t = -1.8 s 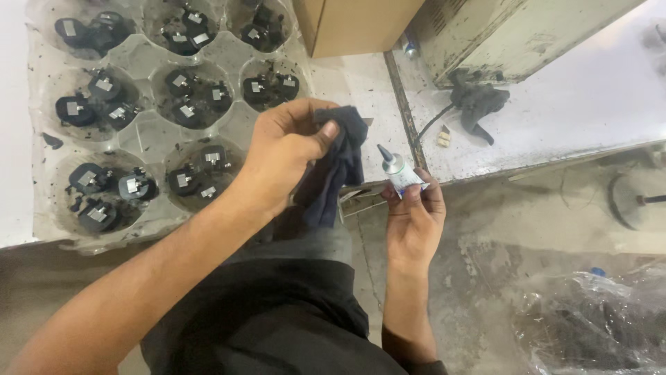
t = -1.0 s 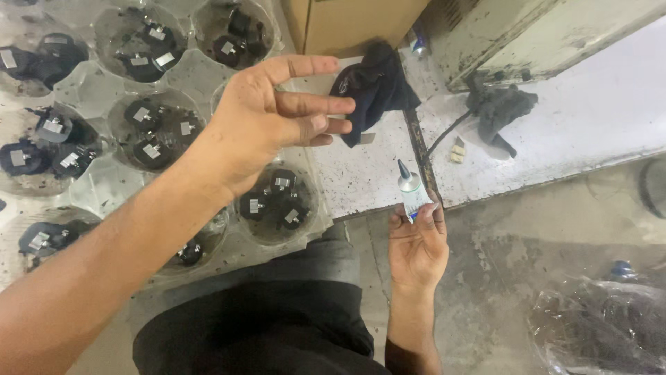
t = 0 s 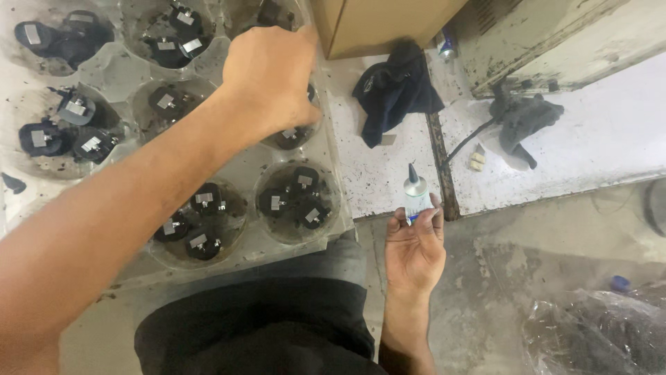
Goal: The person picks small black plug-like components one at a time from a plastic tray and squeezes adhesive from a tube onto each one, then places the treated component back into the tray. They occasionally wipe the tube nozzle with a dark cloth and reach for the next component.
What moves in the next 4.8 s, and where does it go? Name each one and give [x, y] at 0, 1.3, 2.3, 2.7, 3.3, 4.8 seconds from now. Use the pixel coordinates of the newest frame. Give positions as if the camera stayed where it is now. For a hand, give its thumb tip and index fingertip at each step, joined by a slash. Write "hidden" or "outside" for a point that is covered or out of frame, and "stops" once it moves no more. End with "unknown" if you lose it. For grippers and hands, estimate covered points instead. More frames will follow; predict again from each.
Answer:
white and blue adhesive tube: [417, 197] [328, 271] [324, 283] [358, 278] [336, 280] [445, 232]
small black plug-like component: hidden [207, 259] [210, 263] [231, 280] [242, 270] hidden
left hand: [311, 110]/[300, 66] [223, 273]/[200, 225] [231, 282]/[206, 231] [243, 297]/[243, 241] [245, 290]/[253, 241] [314, 108]/[273, 82]
right hand: [429, 215]/[433, 196] [350, 285]/[374, 279] [348, 293]/[374, 291] [379, 296]/[410, 292] [362, 295]/[388, 291] [483, 253]/[499, 240]

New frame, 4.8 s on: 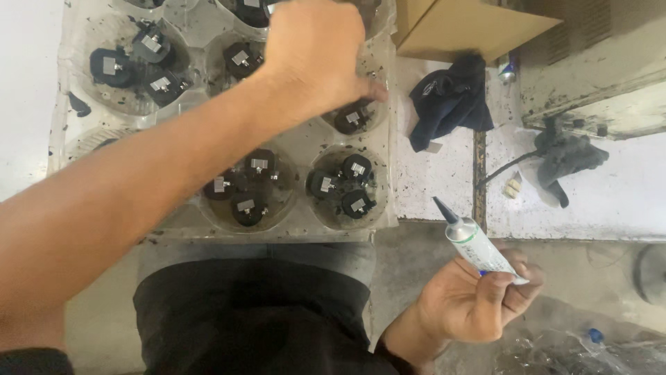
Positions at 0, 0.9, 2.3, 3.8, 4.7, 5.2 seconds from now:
white and blue adhesive tube: [477, 248] [431, 198] [345, 227] [374, 243] [358, 238] [420, 226]
small black plug-like component: hidden outside [215, 173] [258, 206] [252, 208] outside
left hand: [375, 96]/[342, 60] outside [229, 199]/[224, 140] [269, 229]/[279, 172] [250, 222]/[274, 176] outside
right hand: [514, 276]/[532, 268] [438, 217]/[448, 196] [363, 240]/[391, 246] [398, 254]/[427, 262] [389, 248]/[419, 257] [444, 252]/[469, 252]

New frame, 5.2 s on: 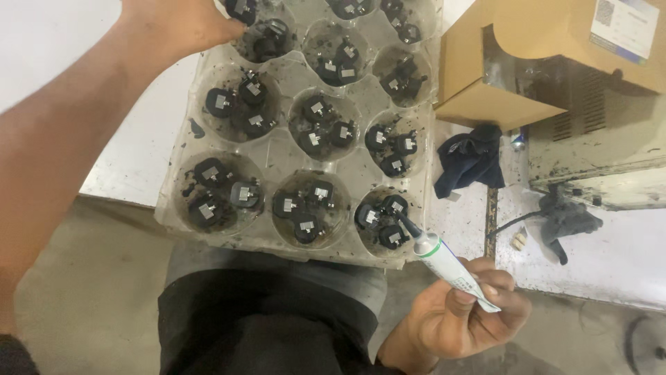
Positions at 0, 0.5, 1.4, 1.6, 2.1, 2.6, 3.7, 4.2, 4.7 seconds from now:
white and blue adhesive tube: [447, 265] [461, 260] [473, 243] [471, 238] [380, 261] [376, 259] [388, 258] [386, 263] [384, 267]
small black plug-like component: [265, 47] [265, 47] [257, 30] [259, 54] [287, 212] [293, 207] [305, 219] [316, 230] [310, 233]
left hand: [236, 40]/[216, 20] [244, 48]/[251, 26] [267, 43]/[256, 21] [240, 62]/[245, 51] [296, 227]/[290, 182] [286, 227]/[298, 177] [311, 240]/[312, 193] [313, 249]/[322, 211] [302, 247]/[320, 214]
right hand: [469, 289]/[488, 291] [485, 280]/[497, 280] [482, 261]/[499, 251] [478, 263]/[493, 244] [395, 262]/[415, 272] [396, 260]/[411, 269] [408, 265]/[427, 274] [405, 263]/[423, 280] [401, 271]/[419, 281]

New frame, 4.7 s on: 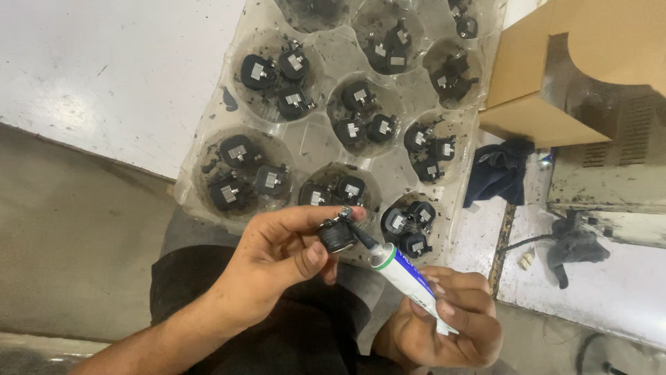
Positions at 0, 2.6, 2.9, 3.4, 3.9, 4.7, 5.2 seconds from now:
white and blue adhesive tube: [406, 278] [457, 237] [425, 265] [421, 264] [416, 266] [412, 268] [428, 272]
small black plug-like component: [336, 233] hidden [297, 10] stops
small black plug-like component: hidden outside [345, 174] [356, 199] [359, 205] [356, 208] [369, 228]
left hand: [325, 247]/[346, 212] [357, 8]/outside [349, 194]/[345, 137] [342, 214]/[358, 167] [344, 226]/[365, 179] [356, 229]/[361, 179] [360, 247]/[370, 200]
right hand: [424, 285]/[443, 300] [459, 258]/[480, 247] [439, 266]/[464, 277] [431, 273]/[462, 290] [433, 269]/[453, 286] [426, 271]/[447, 289] [450, 274]/[467, 294]

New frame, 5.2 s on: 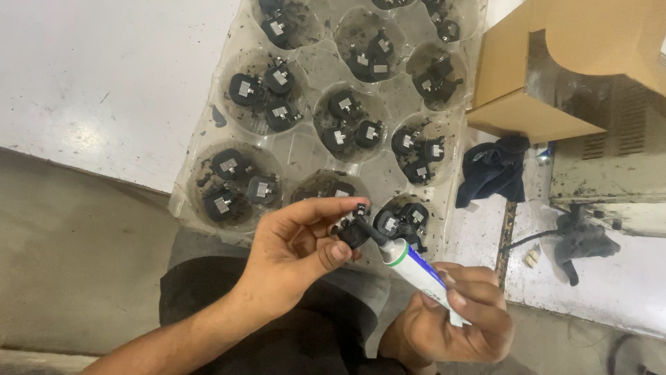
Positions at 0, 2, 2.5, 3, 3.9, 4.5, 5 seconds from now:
white and blue adhesive tube: [418, 272] [478, 259] [479, 261] [461, 255] [403, 275] stops
small black plug-like component: [353, 229] [312, 21] stops
small black plug-like component: hidden hidden hidden outside [336, 211] [340, 221] [334, 218]
right hand: [440, 272]/[458, 291] [499, 274]/[509, 262] [498, 273]/[508, 259] [475, 271]/[493, 271] [415, 285]/[441, 303] [416, 288]/[435, 307] [413, 286]/[435, 307]

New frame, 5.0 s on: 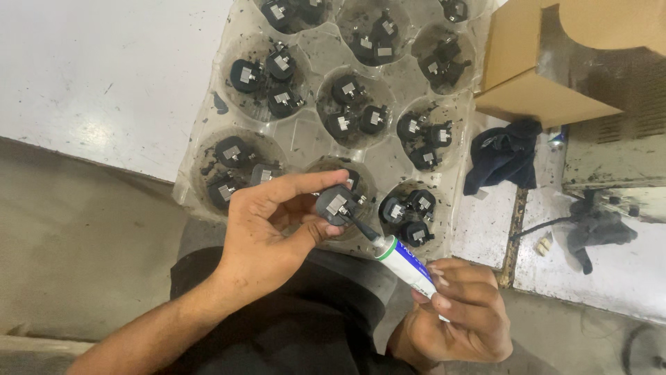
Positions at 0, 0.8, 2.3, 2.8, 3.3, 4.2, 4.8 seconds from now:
white and blue adhesive tube: [406, 267] [412, 265] [456, 273] [454, 263] [483, 247] [425, 234] [413, 230]
small black plug-like component: [336, 204] [350, 225] hidden hidden hidden outside outside
small black plug-like component: hidden hidden hidden hidden hidden [345, 158] [355, 169]
left hand: [322, 223]/[343, 181] [342, 244]/[355, 205] outside unknown
right hand: [418, 273]/[440, 294] [427, 275]/[445, 292] [470, 297]/[490, 309] [470, 284]/[485, 293] [495, 271]/[512, 265] [437, 242]/[467, 261] [428, 239]/[454, 258]

